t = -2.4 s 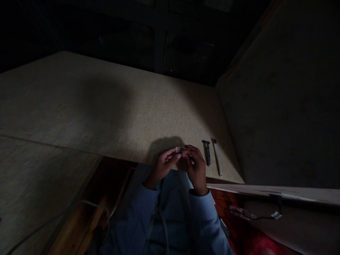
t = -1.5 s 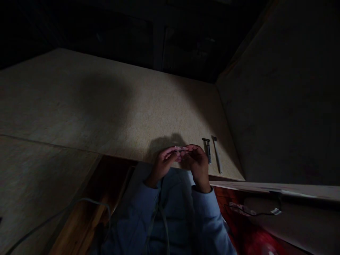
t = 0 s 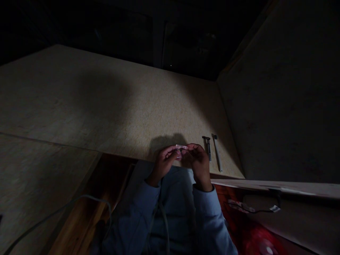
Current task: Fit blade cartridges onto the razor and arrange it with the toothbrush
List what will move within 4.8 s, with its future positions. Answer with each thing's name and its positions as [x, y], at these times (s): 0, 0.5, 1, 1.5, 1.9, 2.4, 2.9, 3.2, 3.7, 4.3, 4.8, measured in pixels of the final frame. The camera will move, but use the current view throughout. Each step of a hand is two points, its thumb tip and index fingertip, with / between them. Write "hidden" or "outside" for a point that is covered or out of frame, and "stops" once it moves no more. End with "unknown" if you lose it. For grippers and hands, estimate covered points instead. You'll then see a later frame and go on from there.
blade cartridge in clear plastic case: [181, 148] [180, 147] [180, 148] [180, 149] [180, 149] [179, 150] [179, 149] [174, 149] [159, 145] [157, 144] [156, 143]
left hand: [181, 151]/[182, 148] [181, 150]/[181, 147] [180, 150]/[181, 146] [179, 149]/[180, 145] [179, 147]/[180, 145] [179, 147]/[180, 146] [180, 146]/[180, 146] [175, 146]/[173, 145] [163, 142]/[157, 139] [160, 142]/[155, 138] [159, 140]/[154, 138]

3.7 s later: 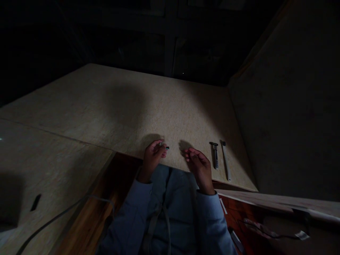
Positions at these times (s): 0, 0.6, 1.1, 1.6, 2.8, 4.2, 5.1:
blade cartridge in clear plastic case: [165, 147] [163, 147] [162, 146] [158, 140] [163, 135] stops
left hand: [168, 145]/[164, 142] [166, 144]/[162, 141] [165, 143]/[161, 140] [164, 142]/[159, 132] [165, 137]/[161, 129] [161, 133]/[166, 135] [165, 140]/[168, 135]

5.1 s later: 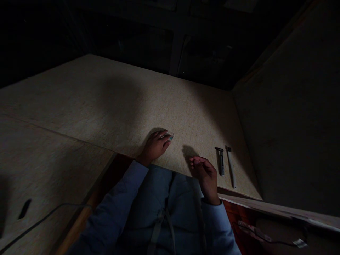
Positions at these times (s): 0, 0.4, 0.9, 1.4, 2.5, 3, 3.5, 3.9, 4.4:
black and silver razor handle: [221, 162] [221, 162] [221, 162] hidden [159, 142] [158, 140] [160, 139] hidden hidden
black razor cartridge: [219, 149] [219, 149] [219, 149] hidden [160, 129] [162, 132] [163, 132] stops
white toothbrush with dark bristles: [231, 166] [231, 166] [231, 166] [231, 166] [231, 166] [231, 166] [221, 156] [188, 146] [182, 149]
left hand: [170, 142]/[173, 137] [170, 142]/[172, 138] [170, 143]/[170, 132] [170, 146]/[168, 132] [158, 135]/[159, 131] [161, 138]/[160, 133] [162, 137]/[163, 133] [172, 144]/[171, 136] [172, 145]/[171, 134]

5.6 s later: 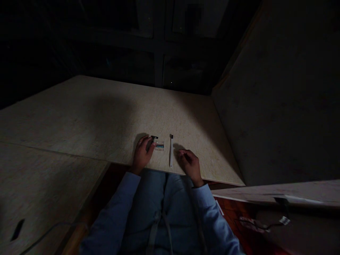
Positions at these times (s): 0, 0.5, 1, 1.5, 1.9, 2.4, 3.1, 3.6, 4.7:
black and silver razor handle: [150, 145] [150, 147] [150, 147] [150, 146] [151, 146] [147, 144] [161, 152] [163, 155] [170, 159]
black razor cartridge: [155, 137] [154, 137] [154, 137] [154, 137] [154, 138] [148, 130] [168, 137] [172, 145] [181, 157]
left hand: [154, 143]/[153, 138] [146, 144]/[147, 142] [147, 144]/[149, 143] [150, 147]/[150, 143] [151, 146]/[150, 141] [145, 142]/[144, 140] [160, 148]/[165, 143] [163, 153]/[169, 150] [176, 156]/[175, 163]
right hand: [180, 154]/[178, 152] [179, 156]/[176, 154] [179, 156]/[176, 155] [178, 156]/[175, 155] [178, 156]/[175, 155] [178, 157]/[175, 155] [178, 156]/[175, 155] [178, 156]/[175, 155] [181, 164]/[180, 153]

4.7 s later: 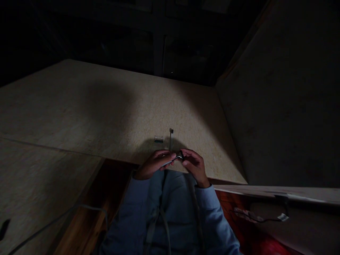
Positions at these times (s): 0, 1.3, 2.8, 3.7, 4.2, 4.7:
black and silver razor handle: [169, 157] [171, 158] [173, 152] [180, 159] [186, 148] [185, 154]
black razor cartridge: [181, 155] [182, 157] [187, 152] [193, 151] [205, 163] [201, 159]
left hand: [177, 154]/[174, 161] [178, 155]/[173, 164] [176, 154]/[176, 150] [182, 151]/[183, 148] [189, 149]/[188, 146] [173, 148]/[177, 147]
right hand: [181, 162]/[180, 150] [181, 164]/[181, 153] [184, 159]/[187, 149] [191, 157]/[193, 150] [204, 168]/[205, 159] [199, 164]/[200, 157]

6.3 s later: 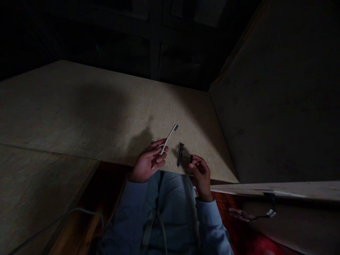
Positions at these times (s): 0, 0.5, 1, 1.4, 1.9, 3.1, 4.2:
black razor cartridge: [191, 159] [189, 153] [191, 145] [192, 150] [195, 151] [194, 154] [192, 153]
white toothbrush with dark bristles: [167, 141] [174, 146] [173, 148] [178, 153] [182, 157] [180, 153] [179, 154]
left hand: [163, 150]/[166, 142] [170, 151]/[172, 146] [167, 156]/[169, 149] [171, 160]/[173, 152] [172, 165]/[175, 157] [172, 160]/[174, 152] [172, 161]/[176, 156]
right hand: [190, 164]/[192, 157] [188, 160]/[188, 150] [190, 151]/[190, 140] [190, 156]/[191, 145] [196, 156]/[193, 145] [196, 160]/[191, 148] [188, 156]/[191, 149]

